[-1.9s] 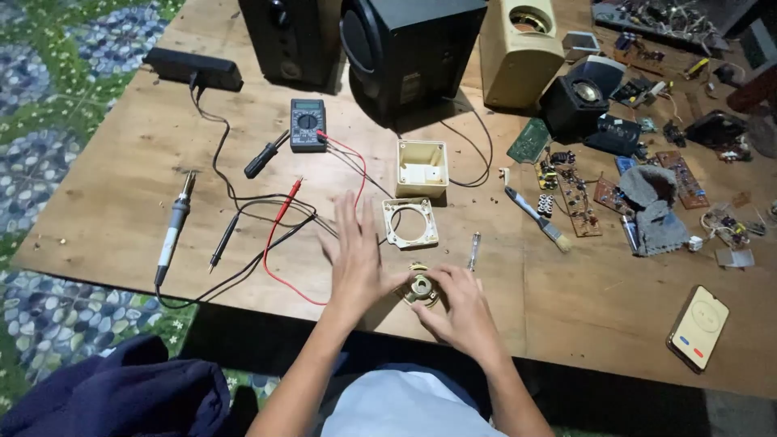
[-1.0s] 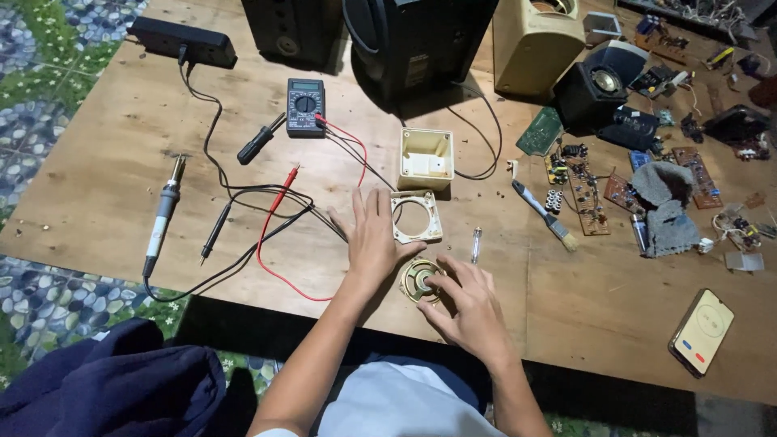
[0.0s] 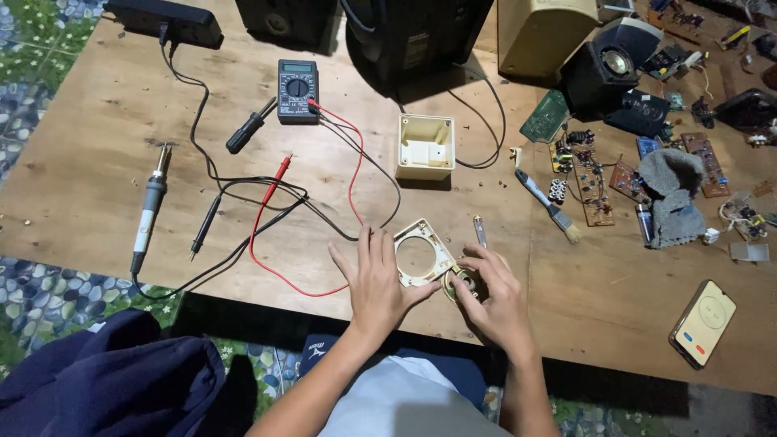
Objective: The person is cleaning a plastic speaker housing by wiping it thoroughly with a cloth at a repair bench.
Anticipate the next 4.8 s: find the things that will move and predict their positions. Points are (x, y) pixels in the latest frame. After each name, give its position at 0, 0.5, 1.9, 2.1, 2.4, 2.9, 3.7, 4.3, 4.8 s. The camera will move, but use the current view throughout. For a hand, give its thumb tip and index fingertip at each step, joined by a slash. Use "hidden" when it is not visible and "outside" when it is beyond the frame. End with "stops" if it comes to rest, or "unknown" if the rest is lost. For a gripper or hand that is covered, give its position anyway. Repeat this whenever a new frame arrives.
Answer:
cream plastic speaker faceplate: (416, 256) (418, 257) (429, 277) (431, 272) (435, 281) (454, 295) (447, 304) (452, 313) (465, 288)
gray cloth: (674, 195) (674, 195) outside (731, 231) (459, 263) (463, 267) (460, 268) (478, 282) (501, 285)
left hand: (434, 279)/(392, 238) (436, 285)/(394, 237) (438, 286)/(420, 289) (421, 266)/(427, 274) (419, 259)/(427, 282) (432, 283)/(440, 305) (430, 294)/(447, 299) (438, 292)/(439, 330) (426, 273)/(435, 323)
right hand: (455, 279)/(458, 263) (446, 289)/(457, 256) outside (758, 288)/outside (464, 295)/(468, 292) (477, 296)/(479, 291) (503, 260)/(484, 264) (505, 273)/(504, 278) (500, 291)/(497, 295)

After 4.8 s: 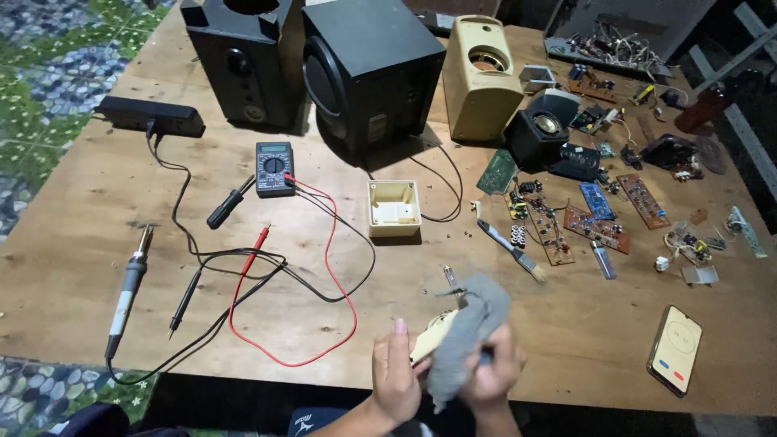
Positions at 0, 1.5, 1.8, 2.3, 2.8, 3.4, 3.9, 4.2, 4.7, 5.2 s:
cream plastic speaker faceplate: (435, 336) (421, 318) (418, 310) (422, 328) (421, 316) (427, 334) (407, 324) (408, 339) (416, 353) (424, 367)
gray cloth: (469, 330) (446, 338) (449, 328) (433, 358) (445, 354) (464, 346) (441, 341) (444, 337) (452, 359) (452, 351)
left hand: (398, 326)/(412, 375) (387, 294)/(409, 330) (379, 291)/(395, 331) (366, 301)/(409, 351) (374, 293)/(383, 344) (409, 310)/(429, 329) (380, 301)/(397, 348) (375, 316)/(398, 349) (411, 327)/(401, 368) (406, 333)/(402, 367)
right hand: (470, 337)/(469, 341) (470, 318)/(459, 305) (476, 318)/(471, 308) (445, 332)/(448, 320) (452, 347)/(463, 321) (465, 350)/(463, 322) (456, 330)/(453, 316) (462, 315)/(457, 324) (468, 348)/(469, 345) (470, 338)/(464, 329)

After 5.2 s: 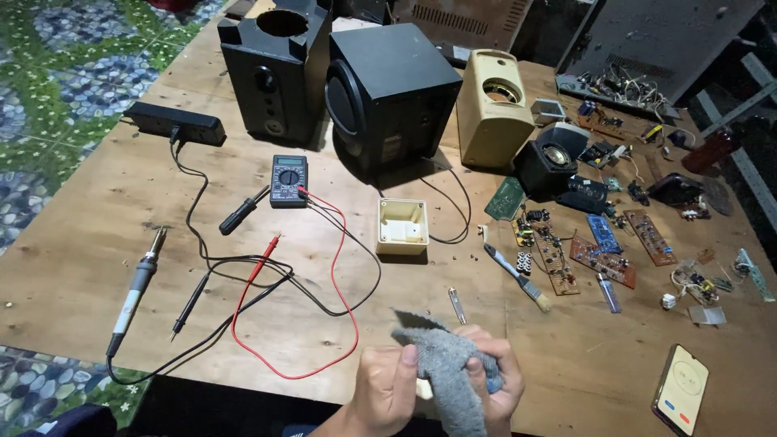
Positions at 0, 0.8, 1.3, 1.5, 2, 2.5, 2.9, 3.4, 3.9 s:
cream plastic speaker faceplate: (425, 387) (549, 192) (510, 198) (503, 204) (538, 192) (475, 183) (472, 181) (464, 182) (492, 185)
gray cloth: (454, 374) (581, 187) (533, 184) (524, 182) (601, 197) (517, 181) (516, 182) (517, 179) (540, 180)
left hand: (409, 352)/(403, 387) (507, 156)/(520, 204) (467, 181)/(457, 172) (458, 181)/(451, 195) (478, 148)/(521, 188) (432, 158)/(443, 165) (414, 146)/(454, 186) (414, 149)/(449, 184) (484, 137)/(496, 184)
right hand: (472, 361)/(466, 352) (606, 155)/(618, 160) (574, 154)/(576, 149) (589, 162)/(584, 150) (636, 204)/(638, 180) (516, 164)/(539, 154) (515, 179)/(526, 168) (515, 167)/(527, 162) (529, 173)/(543, 172)

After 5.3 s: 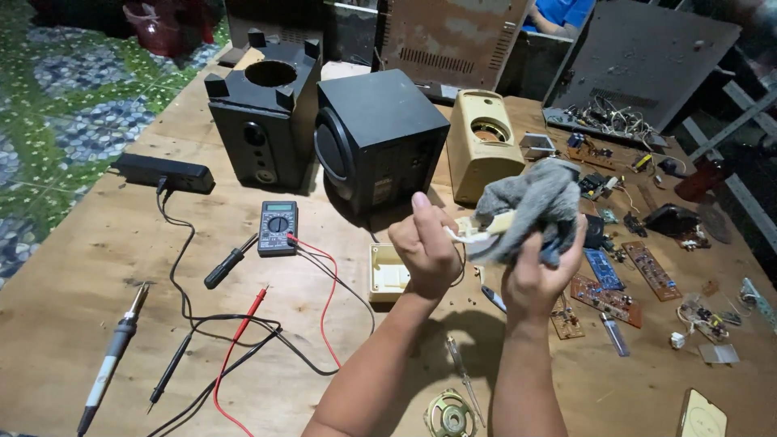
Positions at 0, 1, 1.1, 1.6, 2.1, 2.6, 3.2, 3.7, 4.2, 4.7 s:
cream plastic speaker faceplate: (482, 228) (467, 222) (462, 225) (471, 238) (482, 228) (460, 206) (493, 212) (482, 227) (478, 221) (449, 186)
gray cloth: (534, 209) (515, 223) (509, 219) (521, 220) (568, 223) (543, 222) (529, 225) (501, 213) (518, 219) (472, 227)
left hand: (423, 198)/(459, 239) (435, 216)/(466, 249) (432, 211)/(466, 243) (428, 205)/(461, 240) (413, 193)/(446, 240) (413, 191)/(427, 215) (457, 192)/(478, 227) (437, 201)/(473, 238) (429, 188)/(467, 226) (369, 183)/(411, 210)
right hand: (526, 233)/(533, 222) (522, 222)/(539, 203) (503, 220)/(525, 197) (527, 226)/(554, 213) (581, 205)/(604, 212) (550, 219)/(553, 216) (502, 221)/(528, 217) (472, 210)/(485, 205) (490, 224)/(508, 215) (480, 223)/(489, 195)

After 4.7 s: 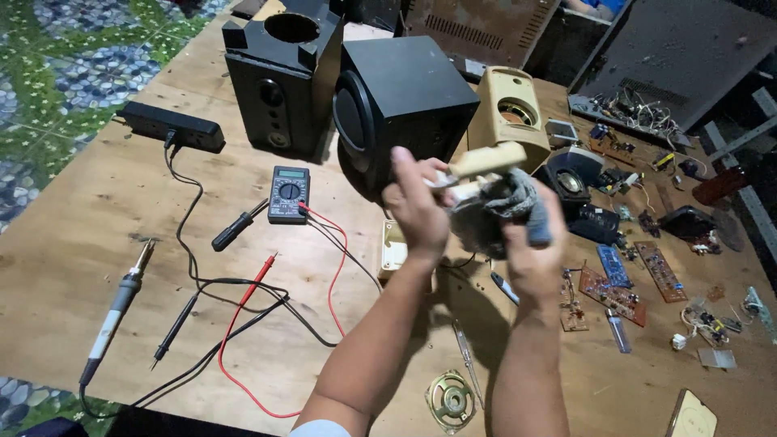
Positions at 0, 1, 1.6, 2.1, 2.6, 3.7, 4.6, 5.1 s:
cream plastic speaker faceplate: (481, 165) (498, 176) (532, 214) (518, 199) (540, 215) (513, 203) (533, 202) (551, 215)
gray cloth: (500, 210) (506, 197) (568, 205) (515, 203) (554, 211) (528, 204) (534, 200) (568, 218)
left hand: (396, 155)/(437, 188) (445, 169)/(476, 215) (495, 172)/(520, 213) (462, 172)/(492, 213) (491, 168)/(519, 217) (452, 165)/(491, 207) (486, 189)/(502, 233) (487, 163)/(520, 214)
right hand: (511, 207)/(522, 178) (478, 207)/(492, 194) (553, 213)/(584, 181) (487, 201)/(501, 183) (519, 200)/(549, 189) (490, 200)/(491, 194) (527, 201)/(555, 184) (531, 206)/(574, 184)

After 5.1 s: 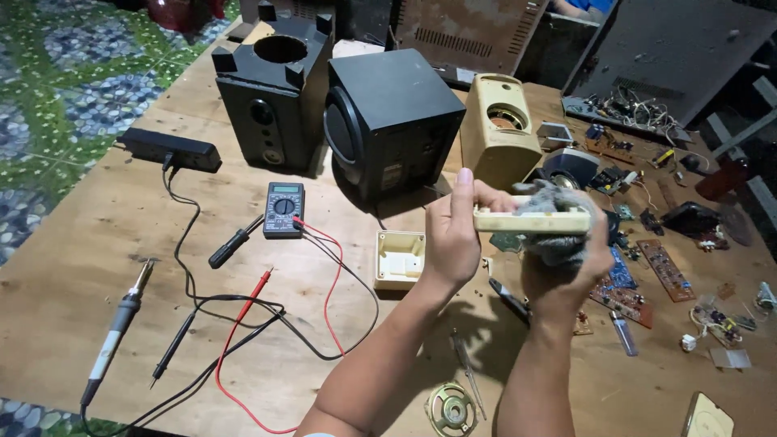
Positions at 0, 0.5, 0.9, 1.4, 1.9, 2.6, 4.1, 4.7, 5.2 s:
cream plastic speaker faceplate: (532, 222) (501, 225) (502, 218) (503, 223) (495, 221) (527, 230) (491, 224) (526, 234) (515, 230)
gray cloth: (555, 223) (531, 226) (512, 216) (545, 227) (520, 221) (550, 226) (527, 224) (553, 227) (539, 226)
left hand: (466, 173)/(503, 222) (475, 193)/(478, 239) (415, 181)/(456, 239) (443, 173)/(488, 220) (425, 187)/(456, 226) (486, 194)/(511, 246) (425, 205)/(466, 230) (450, 188)/(489, 237) (457, 201)/(495, 240)
right hand: (517, 213)/(558, 189) (497, 213)/(526, 189) (507, 211)/(536, 191) (522, 204)/(547, 197) (499, 217)/(518, 196) (529, 223)/(555, 207) (493, 216)/(492, 199) (517, 217)/(554, 203) (515, 215)/(530, 196)

